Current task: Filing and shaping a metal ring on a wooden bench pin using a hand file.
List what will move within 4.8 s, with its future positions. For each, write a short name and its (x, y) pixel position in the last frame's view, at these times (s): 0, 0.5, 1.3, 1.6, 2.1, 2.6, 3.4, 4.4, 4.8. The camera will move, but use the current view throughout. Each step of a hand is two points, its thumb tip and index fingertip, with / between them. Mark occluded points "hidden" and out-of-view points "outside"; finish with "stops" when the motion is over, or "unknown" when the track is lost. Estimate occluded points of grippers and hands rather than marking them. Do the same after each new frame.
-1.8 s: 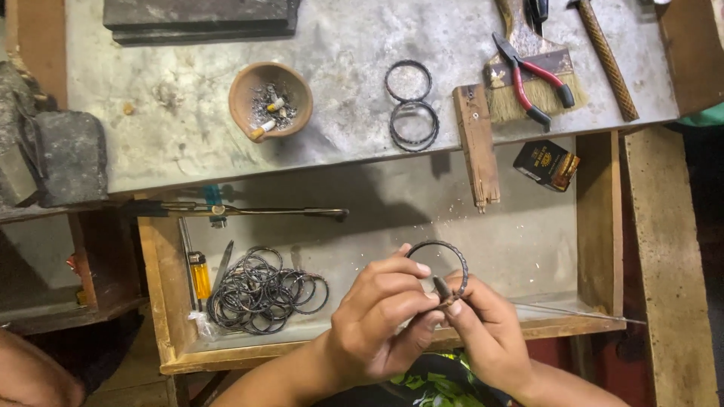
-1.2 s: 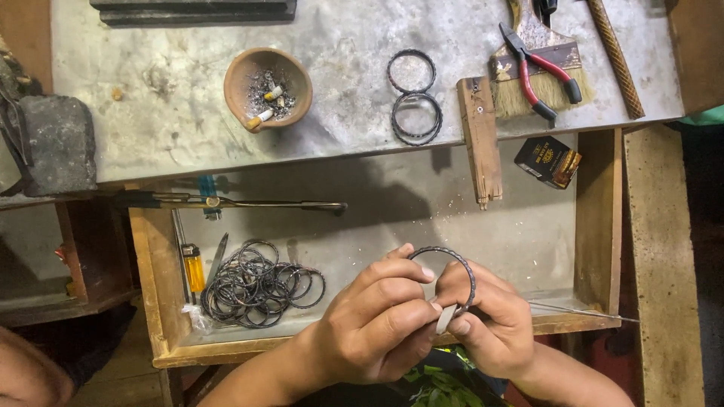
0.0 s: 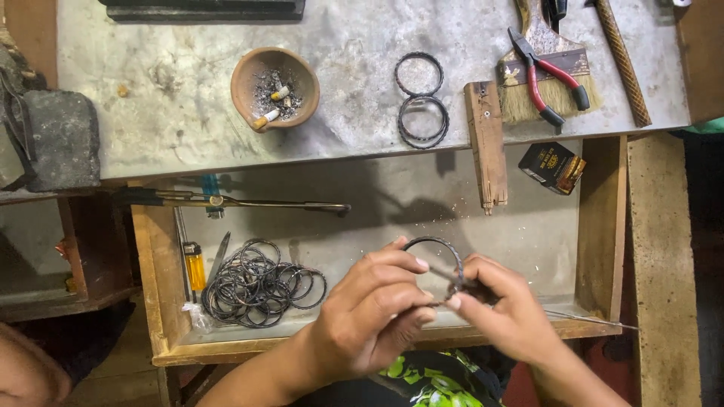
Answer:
dark textured metal bangle: (432, 270) (447, 280) (429, 293) (448, 308) (467, 316) (481, 297) (473, 275) (466, 301) (452, 303)
flat steel hand file: (466, 285) (514, 292) (508, 266) (517, 274) (540, 278) (541, 249) (565, 291) (557, 316) (536, 288)
left hand: (428, 318)/(427, 298) (436, 297)/(435, 283) (427, 276)/(446, 283) (437, 294)/(444, 294) (443, 298)/(459, 291) (452, 298)/(455, 298) (463, 293)/(472, 282) (464, 285)/(470, 274) (471, 292)/(462, 249)
right hand: (449, 297)/(461, 298) (463, 286)/(456, 280) (452, 271)/(439, 264) (460, 280)/(443, 277) (479, 282)/(460, 279) (489, 258)/(467, 254) (495, 285)/(488, 270) (482, 323)/(485, 308) (482, 298)/(474, 299)

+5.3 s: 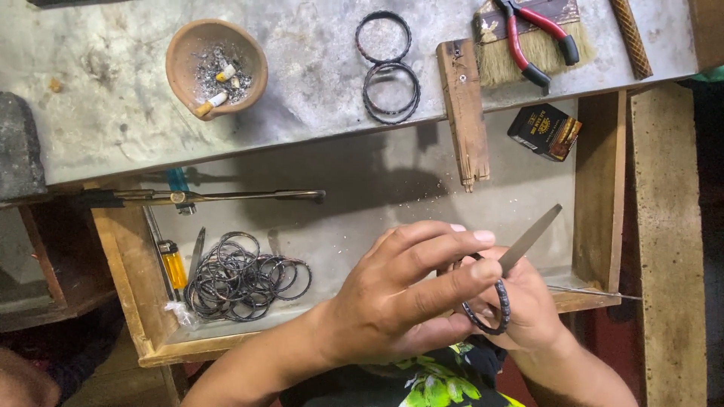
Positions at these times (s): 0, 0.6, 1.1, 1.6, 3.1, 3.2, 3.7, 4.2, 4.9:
dark textured metal bangle: (483, 294) (481, 185) (474, 177) (486, 177) (467, 178) (466, 178) (468, 178) (464, 178) (475, 170)
flat steel hand file: (515, 253) (530, 194) (520, 183) (529, 169) (527, 166) (529, 165) (531, 161) (518, 169) (535, 208)
left hand: (472, 318)/(489, 269) (492, 220)/(492, 159) (490, 206)/(489, 158) (491, 201)/(503, 165) (487, 203)/(475, 164) (487, 202)/(474, 163) (489, 203)/(478, 164) (485, 204)/(470, 160) (488, 201)/(489, 138)
right hand: (473, 272)/(469, 282) (538, 202)/(538, 194) (505, 190)/(507, 184) (502, 179)/(501, 179) (505, 170)/(512, 167) (511, 171)/(514, 164) (520, 164)/(519, 158) (502, 175)/(506, 170) (526, 224)/(534, 191)

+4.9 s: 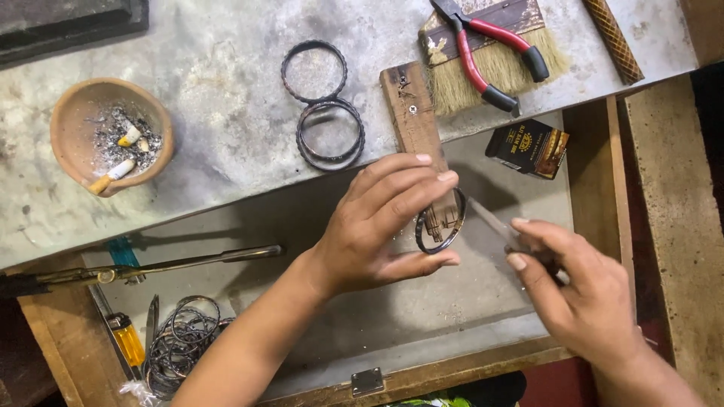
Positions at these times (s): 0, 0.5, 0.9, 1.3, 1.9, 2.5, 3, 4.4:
dark textured metal bangle: (439, 220) (438, 212) (435, 212) (434, 207) (451, 204) (445, 210) (450, 211) (452, 210)
flat steel hand file: (526, 245) (509, 281) (525, 286) (498, 282) (510, 292) (506, 292) (512, 289) (503, 272)
left hand: (460, 257)/(449, 181) (458, 236)/(439, 173) (443, 238)/(423, 171) (436, 231)/(419, 163) (454, 234)/(432, 179) (457, 237)/(427, 201) (459, 239)/(434, 207) (458, 237)/(438, 206)
right hand: (517, 264)/(521, 225) (493, 288)/(492, 259) (504, 299)/(510, 263) (486, 294)/(483, 264) (502, 304)/(508, 271) (496, 301)/(498, 271) (512, 297)/(501, 270) (509, 280)/(498, 257)

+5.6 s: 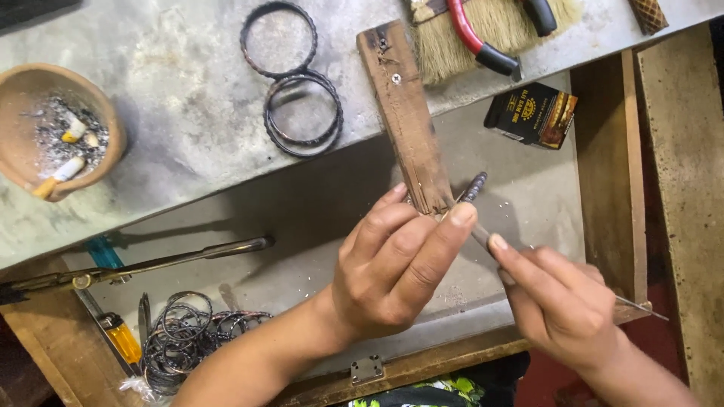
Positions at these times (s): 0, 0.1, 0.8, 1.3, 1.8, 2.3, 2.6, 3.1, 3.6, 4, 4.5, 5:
dark textured metal bangle: (462, 201) (464, 204) (458, 193) (455, 201) (459, 203) (467, 209) (469, 209) (466, 203) (453, 204) (445, 200) (444, 199) (438, 194)
flat steel hand file: (507, 258) (513, 272) (502, 254) (522, 274) (510, 260) (512, 270) (514, 269) (503, 251) (543, 258) (519, 275) (544, 270) (516, 274)
left hand: (450, 235)/(461, 212) (458, 234)/(469, 217) (449, 233)/(462, 211) (453, 231)/(446, 214) (441, 235)/(454, 218) (462, 244)/(476, 229) (463, 240)/(479, 229) (450, 233)/(468, 217) (456, 233)/(436, 211) (453, 230)/(430, 205) (451, 225)/(425, 201) (451, 227)/(414, 190)
right hand: (514, 260)/(499, 240) (520, 273)/(503, 253) (514, 255)/(493, 237) (520, 283)/(515, 253) (511, 261)/(498, 240) (529, 273)/(503, 251) (529, 268)/(505, 250) (517, 256)/(495, 234) (538, 270)/(539, 237) (521, 281)/(510, 256) (537, 280)/(551, 246) (530, 281)/(511, 263)

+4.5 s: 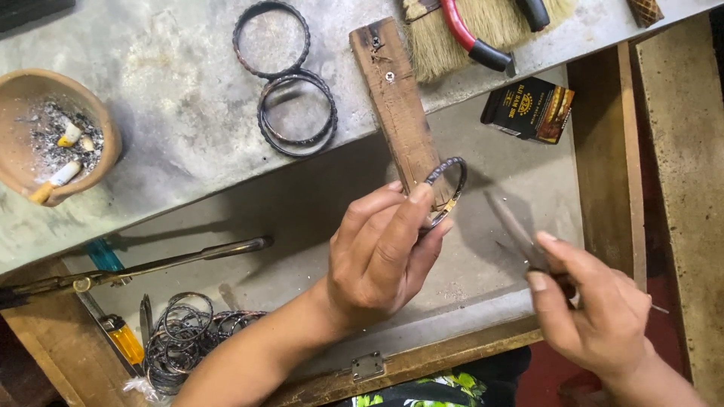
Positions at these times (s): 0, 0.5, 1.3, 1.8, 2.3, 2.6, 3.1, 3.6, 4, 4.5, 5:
dark textured metal bangle: (440, 194) (434, 190) (441, 192) (441, 191) (456, 231) (466, 242) (430, 198) (431, 189) (427, 195) (427, 201) (431, 205)
flat steel hand file: (543, 263) (515, 268) (509, 255) (520, 235) (553, 225) (564, 195) (522, 180) (519, 236) (520, 230) (498, 224) (479, 220)
left hand: (448, 221)/(421, 197) (448, 222)/(409, 186) (447, 220)/(422, 192) (448, 218)/(423, 191) (476, 280)/(415, 209) (483, 301)/(424, 214) (441, 232)/(412, 210) (426, 219)/(430, 208) (439, 230)/(427, 222) (436, 241)/(428, 235) (431, 248)/(437, 237)
right hand: (537, 274)/(549, 240) (529, 275)/(510, 257) (521, 261)/(505, 245) (521, 246)/(516, 221) (521, 270)/(507, 242) (518, 265)/(493, 261) (520, 229)/(478, 205) (514, 244)/(508, 224) (528, 238)/(521, 222) (513, 227)/(498, 218) (500, 219)/(480, 211)

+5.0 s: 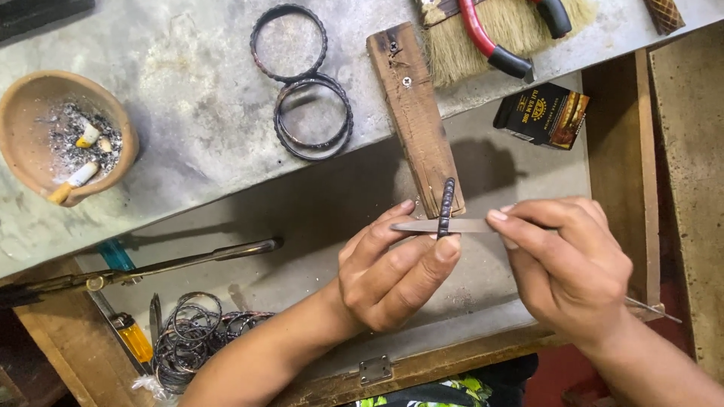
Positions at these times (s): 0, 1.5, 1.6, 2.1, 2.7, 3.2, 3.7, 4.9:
dark textured metal bangle: (446, 211) (437, 210) (437, 212) (450, 261) (442, 225) (478, 285) (456, 308) (443, 218)
flat steel hand file: (492, 226) (502, 216) (526, 202) (538, 201) (559, 211) (593, 228) (556, 237) (556, 179)
left hand: (445, 254)/(452, 244) (448, 244)/(432, 239) (451, 238)/(435, 240) (469, 316)/(458, 291) (458, 284)/(394, 208) (457, 284)/(438, 301) (439, 277)/(416, 282) (467, 247)/(438, 188)
right hand: (513, 226)/(493, 217) (511, 219)/(500, 208) (530, 210)/(522, 196) (485, 249)/(467, 244) (493, 244)/(475, 242) (514, 250)/(470, 239) (504, 273)/(468, 260) (559, 182)/(533, 174)

